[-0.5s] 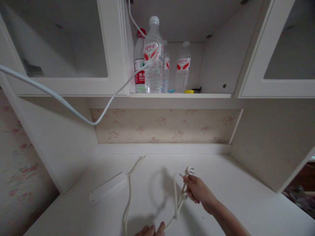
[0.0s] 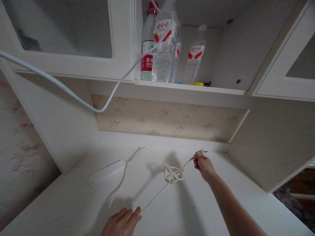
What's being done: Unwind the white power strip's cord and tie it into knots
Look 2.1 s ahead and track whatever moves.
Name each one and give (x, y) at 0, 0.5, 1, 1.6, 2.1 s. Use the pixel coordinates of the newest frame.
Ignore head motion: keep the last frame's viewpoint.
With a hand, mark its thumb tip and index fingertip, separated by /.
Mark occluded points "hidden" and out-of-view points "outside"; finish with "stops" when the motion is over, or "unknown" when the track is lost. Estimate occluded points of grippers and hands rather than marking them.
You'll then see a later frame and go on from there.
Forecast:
white power strip with cord: (108, 172) (107, 171) (106, 174) (108, 172) (79, 177)
left hand: (134, 216)/(140, 210) (127, 201)/(125, 212) (117, 177)/(118, 182) (107, 183)/(110, 169) (76, 172)/(85, 172)
right hand: (195, 151)/(195, 158) (181, 163)/(184, 172) (147, 187)/(146, 187) (143, 216)/(141, 195) (149, 174)/(147, 172)

